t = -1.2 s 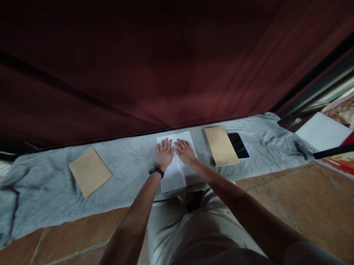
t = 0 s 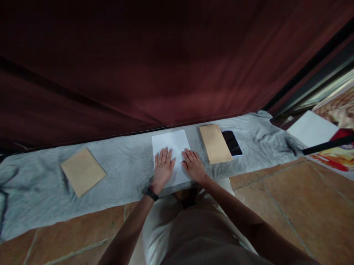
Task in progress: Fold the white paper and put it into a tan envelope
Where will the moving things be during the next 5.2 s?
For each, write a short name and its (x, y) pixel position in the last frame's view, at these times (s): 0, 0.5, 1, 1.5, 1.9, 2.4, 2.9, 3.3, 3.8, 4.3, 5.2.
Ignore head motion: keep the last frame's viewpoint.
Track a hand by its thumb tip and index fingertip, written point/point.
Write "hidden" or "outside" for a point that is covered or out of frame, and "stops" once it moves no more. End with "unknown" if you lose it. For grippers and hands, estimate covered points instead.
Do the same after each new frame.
left hand: (173, 161)/(171, 151) (179, 185)/(180, 174) (178, 186)/(181, 175) (176, 186)/(181, 175) (175, 184)/(180, 174) (171, 183)/(175, 173) (157, 187)/(165, 178) (154, 192)/(164, 184) (158, 181)/(160, 181) (158, 175)/(158, 179) (158, 166)/(158, 170)
right hand: (183, 163)/(183, 153) (185, 164)/(184, 154) (193, 176)/(189, 166) (190, 186)/(186, 173) (186, 185)/(182, 175) (194, 176)/(185, 173) (201, 177)/(188, 171) (202, 179)/(189, 175) (194, 170)/(191, 170) (193, 163)/(192, 164) (191, 157)/(193, 159)

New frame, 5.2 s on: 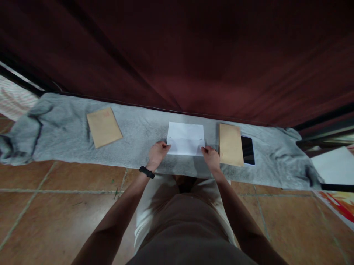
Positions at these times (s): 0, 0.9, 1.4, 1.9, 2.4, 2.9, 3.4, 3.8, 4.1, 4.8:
white sheet of paper: (185, 140) (187, 138) (192, 122) (199, 109) (187, 141) (188, 145) (188, 143) (188, 142) (189, 142) (180, 146)
left hand: (169, 146)/(168, 149) (170, 140)/(170, 145) (165, 127)/(163, 127) (169, 117)/(165, 116) (169, 149)/(174, 148) (170, 156)/(170, 156) (171, 147)/(171, 151) (172, 144)/(170, 147) (172, 142)/(172, 144) (162, 142)/(161, 145)
right hand: (203, 149)/(203, 152) (206, 141)/(205, 146) (217, 136)/(215, 140) (231, 121)/(228, 124) (209, 154)/(208, 157) (206, 156)/(205, 158) (206, 153)/(205, 156) (206, 152)/(207, 153) (207, 151)/(206, 151) (199, 151)/(198, 152)

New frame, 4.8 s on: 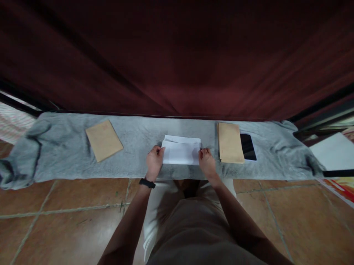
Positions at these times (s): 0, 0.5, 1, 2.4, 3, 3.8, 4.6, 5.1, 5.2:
left hand: (163, 149)/(162, 152) (166, 145)/(164, 148) (166, 145)/(164, 147) (167, 145)/(165, 141) (167, 147)/(169, 141) (164, 146)/(166, 142) (164, 145)/(165, 142) (183, 155)/(182, 146) (183, 155)/(182, 146)
right hand: (201, 153)/(200, 154) (202, 152)/(202, 153) (201, 150)/(202, 152) (200, 153)/(193, 144) (193, 149)/(194, 146) (187, 154)/(193, 145) (186, 155)/(189, 146) stops

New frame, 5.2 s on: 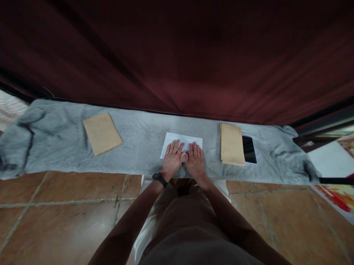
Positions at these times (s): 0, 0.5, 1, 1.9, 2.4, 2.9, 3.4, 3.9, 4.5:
white sheet of paper: (183, 147) (182, 148) (182, 147) (183, 148) (182, 148) (177, 147) stops
left hand: (183, 153)/(183, 145) (180, 154)/(183, 144) (179, 149)/(180, 140) (172, 144)/(168, 135) (167, 148)/(165, 143) (161, 149)/(161, 148) (159, 149)/(158, 148) (162, 150)/(160, 150) (162, 151)/(157, 146)
right hand: (187, 154)/(191, 145) (182, 150)/(182, 143) (183, 149)/(184, 142) (193, 148)/(199, 140) (197, 148)/(204, 141) (196, 148)/(202, 140) (181, 156)/(182, 147) stops

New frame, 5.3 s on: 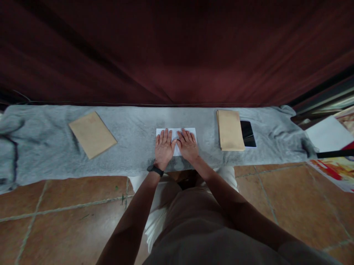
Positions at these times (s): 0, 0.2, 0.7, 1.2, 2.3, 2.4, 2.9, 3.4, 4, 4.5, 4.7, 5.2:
white sheet of paper: (176, 141) (176, 141) (176, 141) (176, 141) (176, 141) (176, 141) (176, 142) (175, 134) (180, 136) (181, 140) (182, 141) (181, 143)
left hand: (174, 141)/(171, 132) (170, 141)/(166, 132) (163, 144)/(159, 134) (183, 147)/(183, 137) (163, 152)/(157, 142) (162, 153)/(157, 144) (161, 149)/(157, 147) (171, 140)/(170, 143) (168, 146)/(163, 140) (167, 149)/(160, 139) stops
right hand: (178, 142)/(178, 133) (183, 142)/(184, 133) (191, 143)/(193, 133) (192, 143)/(194, 133) (188, 143)/(188, 133) (189, 143)/(189, 133) (189, 142)/(190, 133) (172, 148)/(173, 134) (190, 139)/(187, 140) (200, 145)/(200, 146) (205, 146)/(203, 142) (179, 148)/(176, 140)

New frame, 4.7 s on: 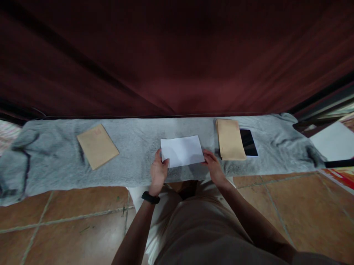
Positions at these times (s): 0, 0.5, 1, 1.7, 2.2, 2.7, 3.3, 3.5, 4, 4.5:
left hand: (167, 159)/(161, 150) (167, 160)/(161, 151) (180, 156)/(180, 146) (180, 154)/(181, 144) (178, 151)/(175, 142) (170, 152)/(165, 142) (191, 173)/(191, 160) (183, 176)/(181, 162) (180, 177)/(176, 163) (188, 174)/(186, 162)
right hand: (205, 156)/(203, 152) (180, 158)/(177, 149) (180, 159)/(178, 150) (182, 151)/(179, 143) (183, 150)/(182, 141) (188, 151)/(188, 142) (191, 151)/(191, 142) (191, 151)/(191, 142) (191, 151)/(191, 142) (183, 155)/(179, 151)

